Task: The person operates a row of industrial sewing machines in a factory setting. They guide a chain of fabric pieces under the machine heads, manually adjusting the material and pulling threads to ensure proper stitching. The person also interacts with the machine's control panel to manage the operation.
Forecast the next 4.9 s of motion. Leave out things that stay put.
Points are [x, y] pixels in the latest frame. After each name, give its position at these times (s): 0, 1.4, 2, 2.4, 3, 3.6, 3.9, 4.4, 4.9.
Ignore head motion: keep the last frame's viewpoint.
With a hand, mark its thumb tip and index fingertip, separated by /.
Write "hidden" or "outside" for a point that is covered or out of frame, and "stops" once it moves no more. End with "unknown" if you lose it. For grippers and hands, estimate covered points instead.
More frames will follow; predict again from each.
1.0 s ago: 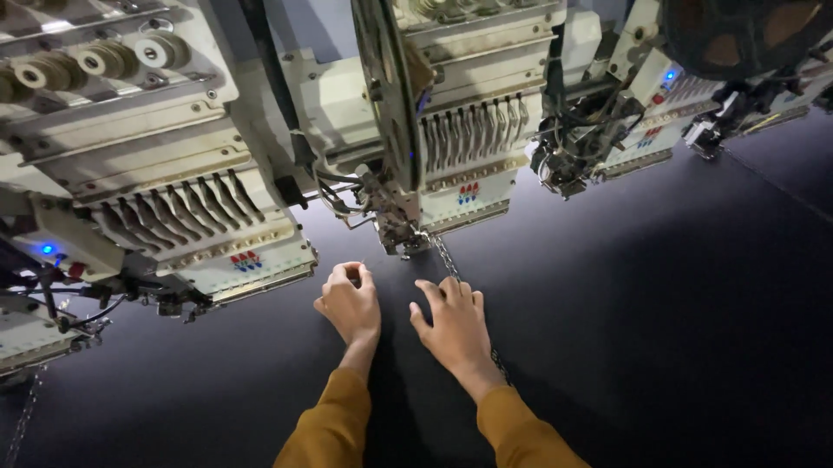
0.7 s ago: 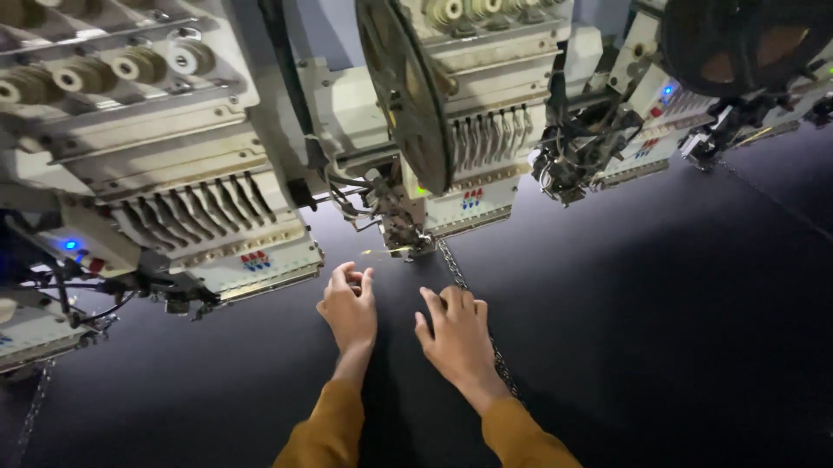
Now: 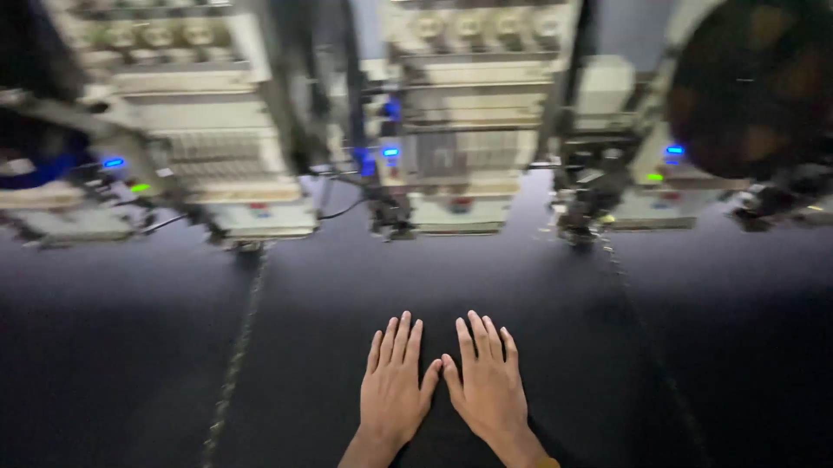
black spoked sequin reel: [26, 114] [165, 90] [161, 86] [178, 86] [179, 87] [209, 93] [200, 89] [204, 95] [206, 96]
left hand: [438, 360]/[419, 322] [152, 170]/[163, 163] [132, 181]/[134, 169] [192, 282]/[204, 283] [247, 304]/[248, 305] [200, 240]/[204, 238] [215, 171]/[209, 160] [224, 176]/[220, 165] [225, 175]/[220, 165]
right hand: [447, 358]/[459, 321] [168, 176]/[179, 165] [94, 163]/[117, 149] [209, 201]/[221, 204] [213, 164]/[220, 156] [245, 167]/[243, 164] [250, 156]/[253, 169] stops

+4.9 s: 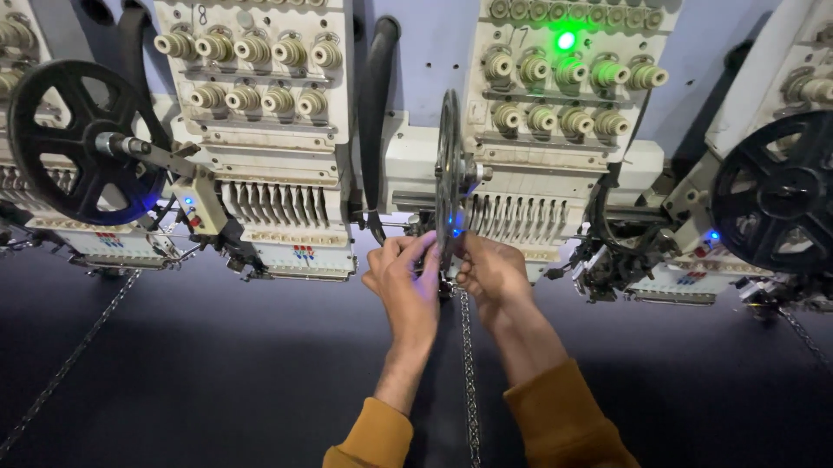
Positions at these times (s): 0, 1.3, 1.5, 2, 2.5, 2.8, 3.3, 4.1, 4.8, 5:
black spoked sequin reel: [449, 178] hidden hidden hidden hidden hidden hidden [576, 304] stops
thin gold sequin strip: hidden [659, 310] [659, 310] [659, 310] [657, 310] [641, 324] [619, 313] hidden hidden hidden
left hand: [439, 251]/[438, 242] [618, 461]/[589, 410] [656, 462]/[626, 409] [710, 437]/[677, 387] [666, 321]/[652, 314] [651, 324]/[647, 323] [634, 324]/[628, 321] outside/[416, 431] outside/[348, 433] [375, 467]/[335, 430]
right hand: [456, 234]/[454, 249] outside/[631, 461] outside/[667, 454] [743, 443]/[755, 413] [762, 436]/[768, 408] [762, 434]/[766, 406] [756, 432]/[763, 404] outside/[511, 433] [427, 458]/[442, 406] [407, 452]/[421, 403]

